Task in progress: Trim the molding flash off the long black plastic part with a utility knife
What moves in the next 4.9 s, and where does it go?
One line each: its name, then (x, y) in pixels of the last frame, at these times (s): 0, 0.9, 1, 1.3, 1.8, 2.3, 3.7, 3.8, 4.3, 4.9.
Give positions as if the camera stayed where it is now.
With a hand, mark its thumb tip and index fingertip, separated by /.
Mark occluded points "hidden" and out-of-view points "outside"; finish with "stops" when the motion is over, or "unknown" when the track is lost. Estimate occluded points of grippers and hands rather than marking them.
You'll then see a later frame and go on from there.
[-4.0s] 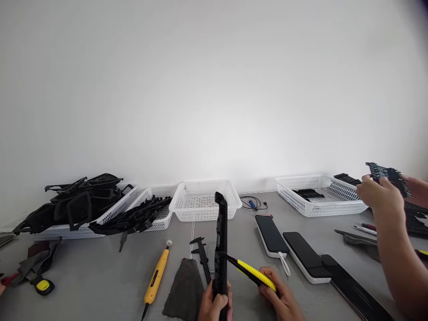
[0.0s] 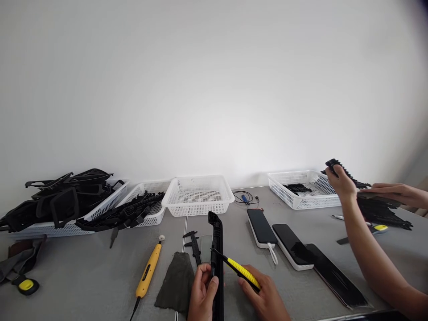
long black plastic part: (218, 276) (218, 277) (218, 277) (217, 275) (214, 283) (214, 286) stops
left hand: (216, 272)/(213, 269) (215, 273)/(212, 257) (215, 273)/(212, 257) (213, 268)/(208, 259) (206, 266)/(210, 263) (203, 264)/(207, 258) (207, 265)/(211, 260) stops
right hand: (237, 275)/(233, 276) (239, 276)/(234, 274) (239, 277)/(234, 275) (239, 278)/(235, 275) (240, 278)/(237, 280) (240, 278)/(237, 280) (241, 275)/(241, 281) (240, 276)/(239, 279) (240, 280)/(235, 277) (240, 279)/(234, 277)

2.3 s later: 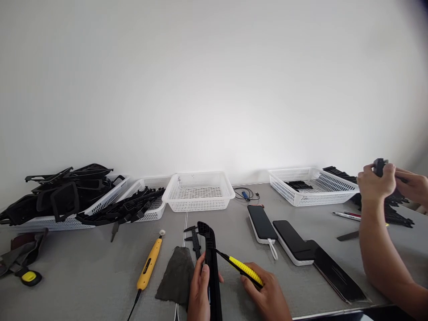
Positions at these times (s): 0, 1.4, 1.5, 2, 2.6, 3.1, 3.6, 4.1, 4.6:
left hand: (203, 259)/(207, 253) (207, 260)/(211, 255) (208, 261)/(212, 255) (207, 259)/(212, 256) (206, 261)/(211, 256) (207, 260)/(212, 256) (207, 260)/(210, 255) (209, 260)/(211, 256) (212, 264)/(205, 249)

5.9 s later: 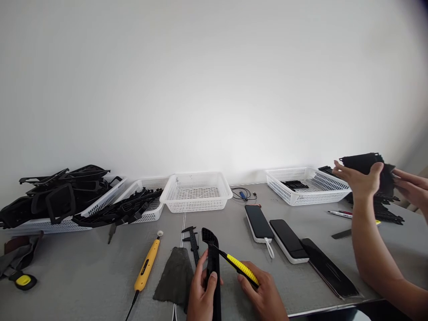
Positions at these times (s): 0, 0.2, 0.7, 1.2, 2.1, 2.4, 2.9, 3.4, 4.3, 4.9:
long black plastic part: (217, 286) (217, 286) (215, 292) (215, 290) (218, 288) (218, 290) (219, 288) (218, 289) outside outside
yellow and black utility knife: (240, 267) (244, 262) (239, 272) (241, 272) (240, 263) (240, 263) (244, 262) (247, 265) (247, 262) (246, 261)
left hand: (212, 265)/(207, 251) (214, 266)/(207, 251) (208, 263)/(206, 256) (208, 263)/(206, 257) (214, 267)/(209, 257) (215, 269)/(211, 257) (216, 269)/(211, 257) (215, 267)/(210, 257) (219, 269)/(217, 261) (220, 269)/(217, 262)
right hand: (236, 273)/(233, 270) (240, 267)/(237, 267) (238, 277)/(233, 280) (240, 277)/(235, 279) (242, 268)/(237, 260) (242, 267)/(238, 260) (244, 265)/(241, 259) (249, 269)/(247, 265) stops

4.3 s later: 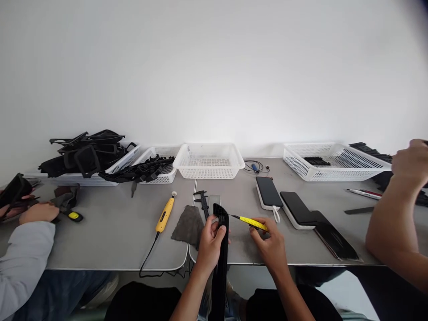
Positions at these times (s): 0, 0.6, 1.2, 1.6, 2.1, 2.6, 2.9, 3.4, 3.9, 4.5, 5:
long black plastic part: (220, 266) (220, 269) (221, 248) (221, 246) (223, 237) (223, 240) (222, 238) (223, 241) stops

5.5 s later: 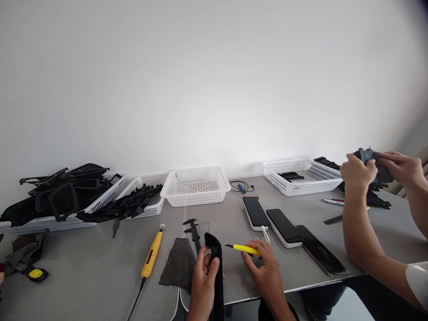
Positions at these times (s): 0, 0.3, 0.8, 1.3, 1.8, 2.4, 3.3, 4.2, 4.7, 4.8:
long black plastic part: (219, 283) (218, 284) (219, 285) (219, 286) (221, 288) (223, 288) stops

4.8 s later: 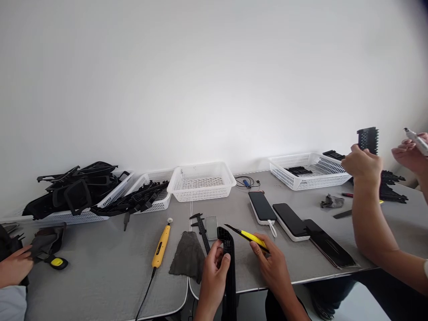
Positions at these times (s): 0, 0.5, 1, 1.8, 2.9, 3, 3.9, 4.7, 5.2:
long black plastic part: (230, 280) (229, 272) (229, 273) (229, 273) (229, 273) (229, 273) (228, 275) (227, 272) (226, 272)
yellow and black utility knife: (251, 237) (254, 241) (254, 242) (254, 241) (255, 241) (255, 242) (254, 247) (252, 243) (252, 241)
right hand: (251, 241)/(249, 238) (254, 242)/(254, 242) (256, 242)/(256, 243) (257, 240)/(257, 241) (257, 241)/(256, 241) (256, 241)/(256, 242) (256, 244)/(256, 246) (254, 243)/(254, 244) (254, 241)/(254, 241)

